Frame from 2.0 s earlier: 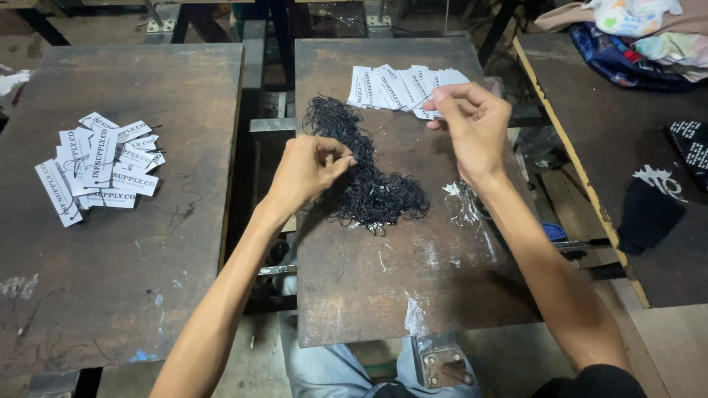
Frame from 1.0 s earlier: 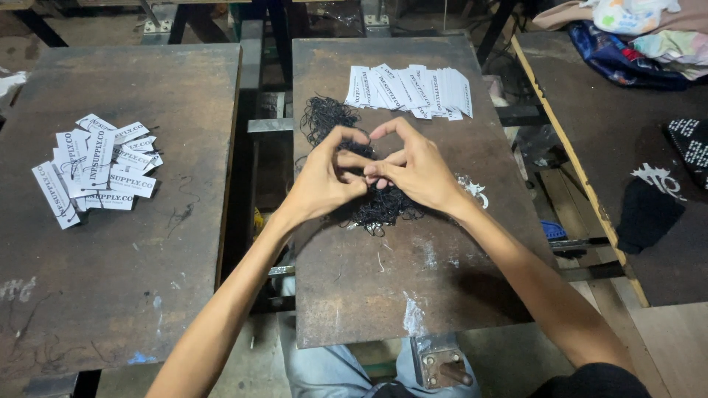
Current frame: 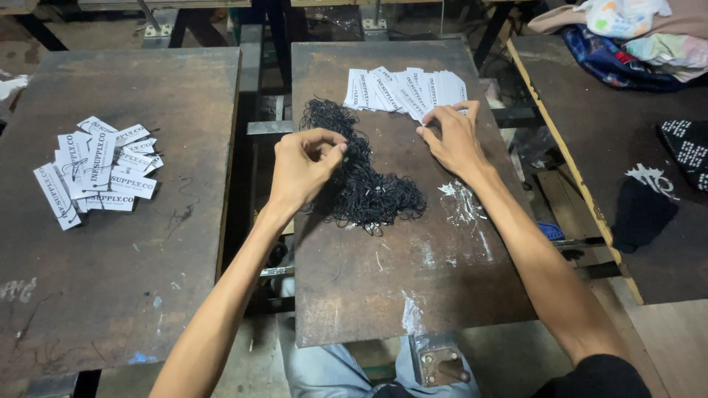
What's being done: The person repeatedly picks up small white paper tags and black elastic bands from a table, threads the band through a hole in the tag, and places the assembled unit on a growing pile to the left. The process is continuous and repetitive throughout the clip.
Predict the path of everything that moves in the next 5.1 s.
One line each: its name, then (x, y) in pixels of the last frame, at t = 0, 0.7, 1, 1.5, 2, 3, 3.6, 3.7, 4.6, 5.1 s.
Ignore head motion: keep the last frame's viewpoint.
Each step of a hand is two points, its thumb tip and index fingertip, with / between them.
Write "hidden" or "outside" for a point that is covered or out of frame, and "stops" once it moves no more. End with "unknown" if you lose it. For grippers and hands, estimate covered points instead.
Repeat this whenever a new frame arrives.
white paper tag: (419, 106) (415, 117) (385, 132) (375, 142) (374, 147) (375, 142) (400, 119) (403, 118) (375, 159) (364, 171)
black elastic band: (347, 145) (349, 146) (345, 142) (345, 142) (347, 142) (343, 133) (358, 123) (364, 123) (337, 146) (337, 147)
left hand: (346, 148)/(350, 145) (345, 147)/(349, 143) (339, 142)/(344, 135) (344, 143)/(347, 134) (342, 146)/(351, 137) (334, 132)/(339, 129) (333, 123)/(340, 124) (334, 126)/(342, 126) (331, 133)/(336, 130) (331, 123)/(338, 120)
right hand: (421, 131)/(423, 124) (428, 125)/(425, 116) (396, 138)/(393, 123) (387, 145)/(383, 130) (386, 148)/(381, 135) (390, 145)/(385, 132) (412, 124)/(409, 108) (415, 123)/(414, 107) (387, 157)/(382, 143) (381, 172)/(376, 156)

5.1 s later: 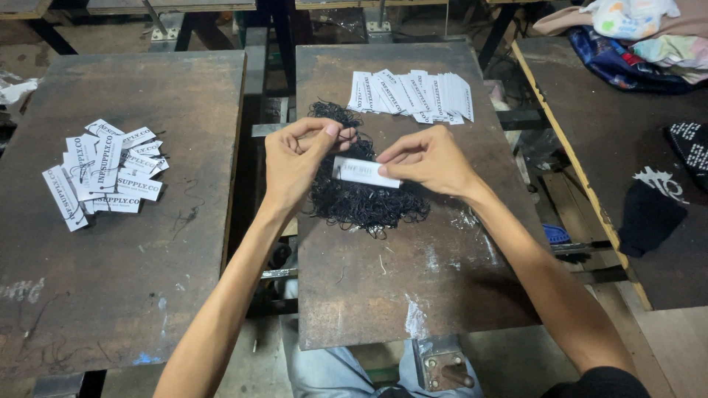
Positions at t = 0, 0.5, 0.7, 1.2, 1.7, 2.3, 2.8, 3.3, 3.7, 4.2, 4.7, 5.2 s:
white paper tag: (367, 172) (375, 136) (379, 130) (391, 120) (389, 118) (357, 194) (372, 150) (371, 129) (363, 140) (277, 103) (166, 131) (73, 154)
black elastic band: (341, 149) (356, 130) (359, 126) (363, 122) (375, 134) (338, 173) (362, 141) (365, 131) (358, 140) (270, 111) hidden hidden
left hand: (335, 125)/(342, 122) (356, 134)/(361, 130) (354, 136)/(360, 132) (353, 139)/(358, 137) (362, 162)/(367, 162) (345, 146)/(350, 144) (362, 141)/(365, 131) (366, 152)/(366, 142) (368, 154)/(366, 147) (282, 112)/(284, 115) (87, 139)/(97, 140) (207, 98)/(221, 104)
right hand: (384, 173)/(380, 158) (391, 147)/(393, 130) (398, 140)/(398, 125) (404, 126)/(407, 112) (403, 121)/(410, 108) (373, 190)/(368, 179) (385, 156)/(386, 141) (389, 140)/(393, 125) (379, 151)/(383, 136) (402, 125)/(402, 114) (414, 130)/(412, 130) (407, 140)/(404, 132)

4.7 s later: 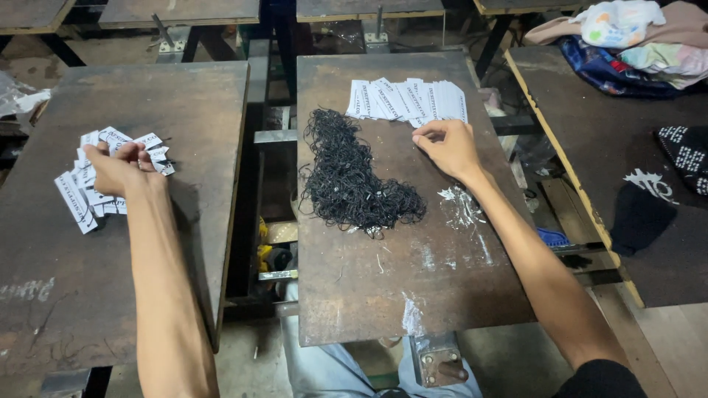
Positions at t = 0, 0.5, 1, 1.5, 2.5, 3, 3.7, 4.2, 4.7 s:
white paper tag: (177, 138) (86, 162) stops
white paper tag: hidden hidden hidden hidden hidden hidden (415, 108) (425, 121) (421, 120)
black elastic band: hidden hidden hidden (378, 149) (376, 147) (370, 162) (351, 148) (355, 156) (357, 157)
left hand: (97, 147)/(107, 148) (214, 107)/(227, 113) (310, 131)/(318, 141) (356, 159)/(358, 138) (359, 155)/(370, 154) (370, 171)/(372, 151) (349, 149)/(353, 146) (355, 154)/(354, 151) (355, 157)/(357, 146)
right hand: (414, 137)/(411, 137) (407, 147)/(404, 140) (379, 170)/(377, 166) (389, 145)/(387, 144) (392, 136)/(386, 139) (375, 162)/(375, 160) (420, 139)/(420, 123) (428, 139)/(433, 127) (429, 134)/(436, 120)

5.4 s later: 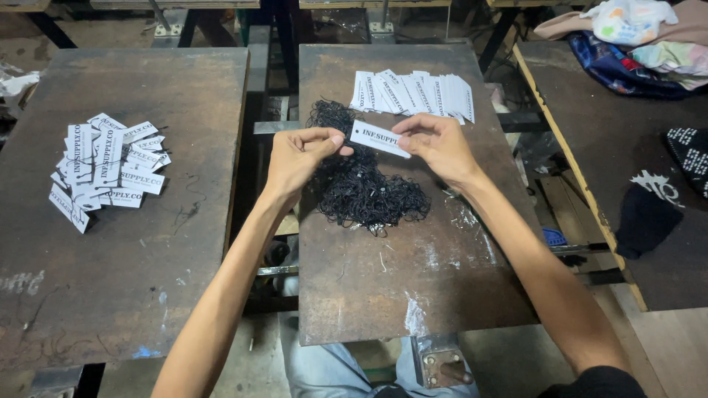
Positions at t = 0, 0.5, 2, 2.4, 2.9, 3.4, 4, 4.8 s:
white paper tag: (381, 139) (380, 141) (372, 150) (374, 147) (389, 130) (401, 120) (390, 132) (369, 202)
black elastic band: (346, 137) (346, 135) (346, 144) (345, 137) (342, 116) (363, 124) (362, 138) (334, 169)
left hand: (344, 140)/(347, 132) (340, 134)/(344, 129) (354, 149)/(351, 138) (340, 133)/(339, 126) (318, 112)/(326, 111) (348, 145)/(353, 143) (345, 163)/(347, 157) (330, 121)/(329, 118)
right hand: (396, 141)/(394, 128) (394, 143)/(393, 129) (388, 154)/(384, 142) (393, 151)/(390, 137) (406, 129)/(404, 122) (415, 119)/(412, 112) (404, 129)/(397, 122) (381, 193)/(373, 185)

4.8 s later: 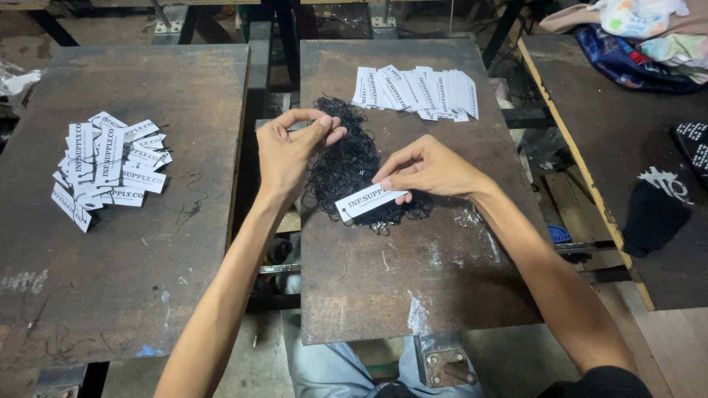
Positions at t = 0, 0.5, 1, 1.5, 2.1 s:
white paper tag: (371, 199) (373, 174) (391, 125) (390, 121) (375, 147)
black elastic band: (335, 166) (334, 148) (367, 123) (372, 124) (360, 147)
left hand: (330, 117)/(330, 114) (321, 110)/(321, 104) (354, 131)/(352, 127) (360, 138)/(357, 134) (353, 139)/(350, 132)
right hand: (383, 190)/(374, 182) (387, 170)/(383, 162) (407, 129)/(404, 121) (407, 121)/(405, 112) (391, 145)/(388, 138)

